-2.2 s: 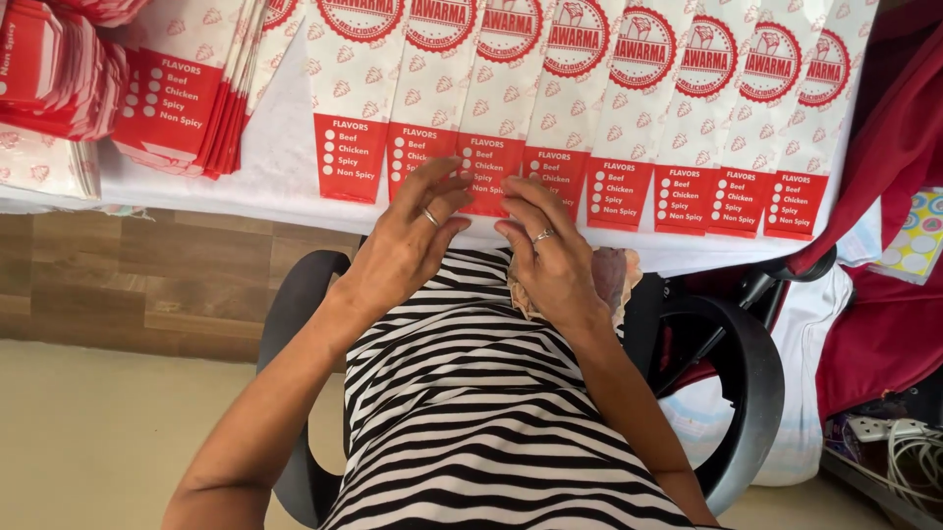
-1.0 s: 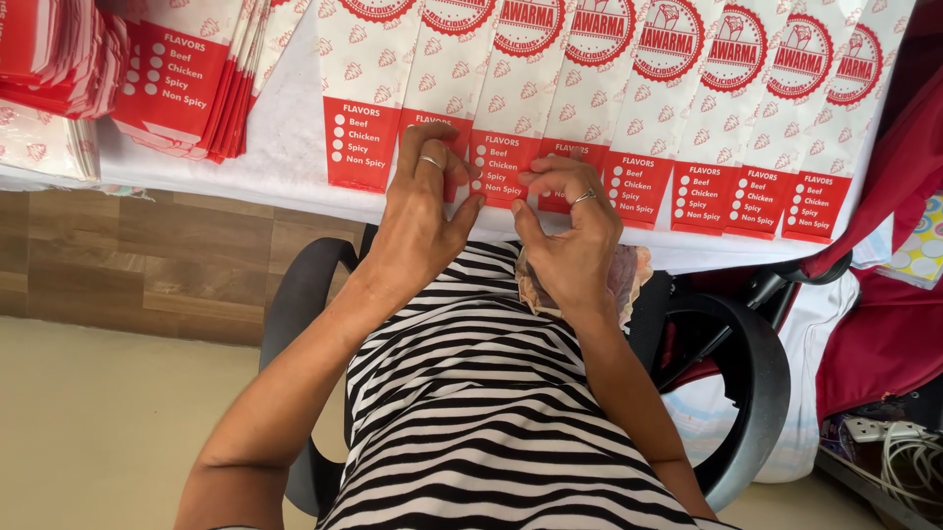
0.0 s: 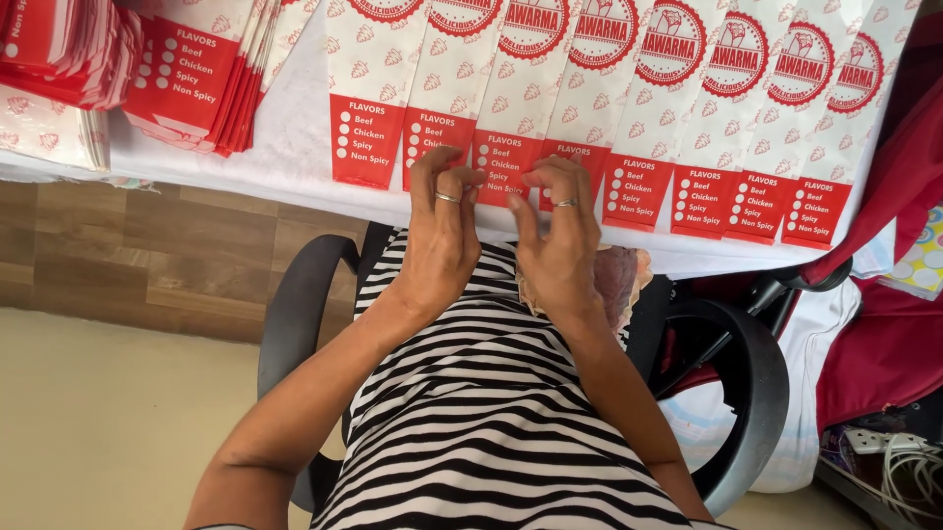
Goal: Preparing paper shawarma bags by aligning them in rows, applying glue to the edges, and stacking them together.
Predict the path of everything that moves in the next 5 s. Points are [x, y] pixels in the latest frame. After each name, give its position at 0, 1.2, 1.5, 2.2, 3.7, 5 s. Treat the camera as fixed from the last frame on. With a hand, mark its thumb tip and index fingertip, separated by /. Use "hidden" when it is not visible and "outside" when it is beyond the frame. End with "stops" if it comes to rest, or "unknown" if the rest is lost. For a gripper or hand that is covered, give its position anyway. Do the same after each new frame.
left hand: [467, 187]/[477, 177] [403, 194]/[414, 173] [410, 199]/[405, 181] [407, 182]/[396, 183] [330, 189]/[319, 161] [330, 168]/[297, 149]
right hand: [515, 189]/[524, 179] [456, 198]/[451, 176] [440, 201]/[442, 181] [445, 186]/[455, 191] [402, 183]/[396, 159] [345, 169]/[371, 163]

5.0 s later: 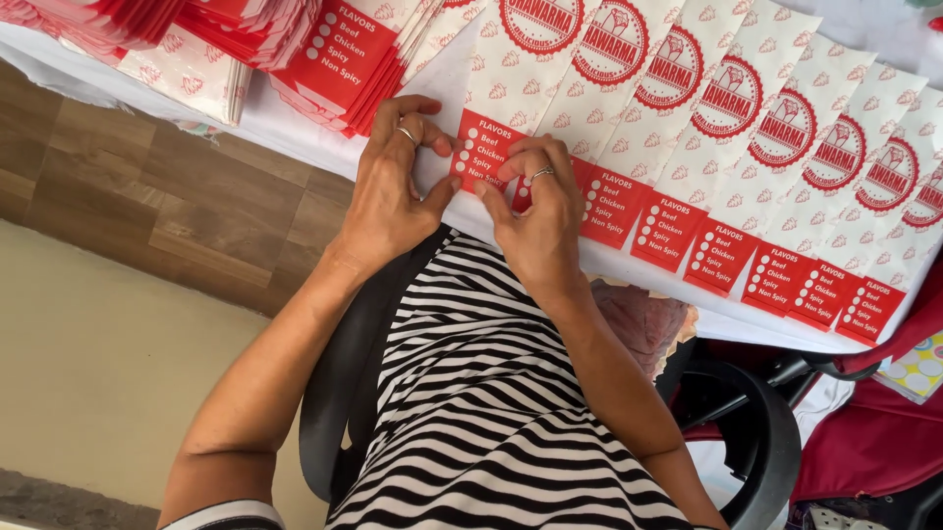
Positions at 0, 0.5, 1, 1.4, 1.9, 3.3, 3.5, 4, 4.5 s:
left hand: [458, 174]/[440, 151] [458, 162]/[430, 135] [437, 156]/[433, 141] [472, 171]/[435, 131] [491, 211]/[491, 206] [615, 321]/[603, 317] [635, 330]/[605, 315] [734, 277]/[732, 272] [716, 278]/[740, 272]
right hand: [473, 178]/[507, 180] [496, 186]/[508, 190] [499, 182]/[514, 182] [498, 184]/[514, 179] [601, 298]/[611, 269] [634, 344]/[643, 339] [643, 341]/[647, 348] [738, 282]/[764, 271] [752, 296]/[763, 270]

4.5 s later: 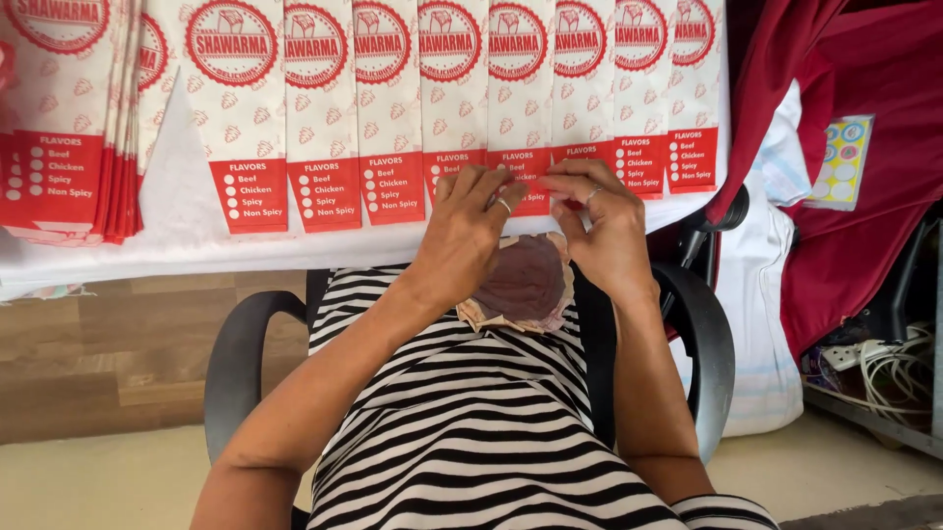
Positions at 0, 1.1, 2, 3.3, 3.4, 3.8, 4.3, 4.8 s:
batch of red and white shawarma bags: [457, 94] [419, 107] [388, 52] [430, 128] [428, 148] [432, 144] [414, 138] [418, 146]
left hand: [507, 206]/[524, 190] [384, 101]/[293, 60] [356, 91]/[319, 98] [306, 142]/[226, 74] [321, 158]/[235, 96] [348, 151]/[289, 84] [354, 145]/[302, 90] [363, 139]/[314, 97]
right hand: [554, 205]/[539, 178] [486, 165]/[552, 110] [426, 119]/[417, 74] [521, 160]/[553, 135] [513, 172]/[543, 140] [583, 154]/[604, 108] [618, 143]/[614, 105] [590, 170]/[591, 99]

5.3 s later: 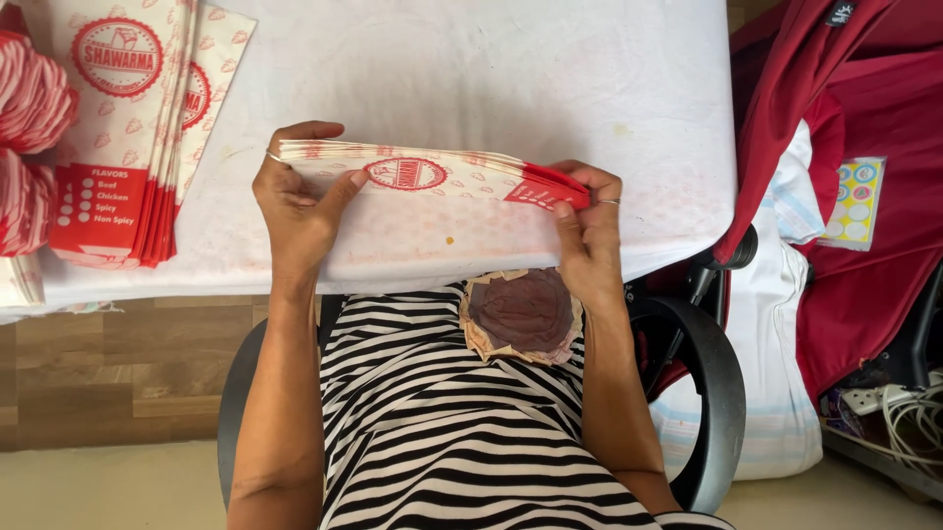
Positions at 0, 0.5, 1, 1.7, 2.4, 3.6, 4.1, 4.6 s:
batch of red and white shawarma bags: [435, 175] [463, 265] [334, 441] [461, 389] [446, 363] hidden hidden hidden
loose stack of red and white shawarma bags: [121, 125] [121, 125] [121, 125] [121, 125] [121, 125] [107, 109] [138, 101] [167, 109]
left hand: [373, 167]/[337, 131] [358, 234]/[292, 148] [552, 488]/[537, 472] [493, 343]/[498, 339] [434, 304]/[455, 295] [173, 211]/[85, 189] [179, 217]/[113, 190] [184, 224]/[164, 182]
right hand: [557, 200]/[570, 175] [599, 290]/[680, 223] [549, 434]/[577, 397] [511, 339]/[507, 330] [495, 301]/[504, 287] unknown

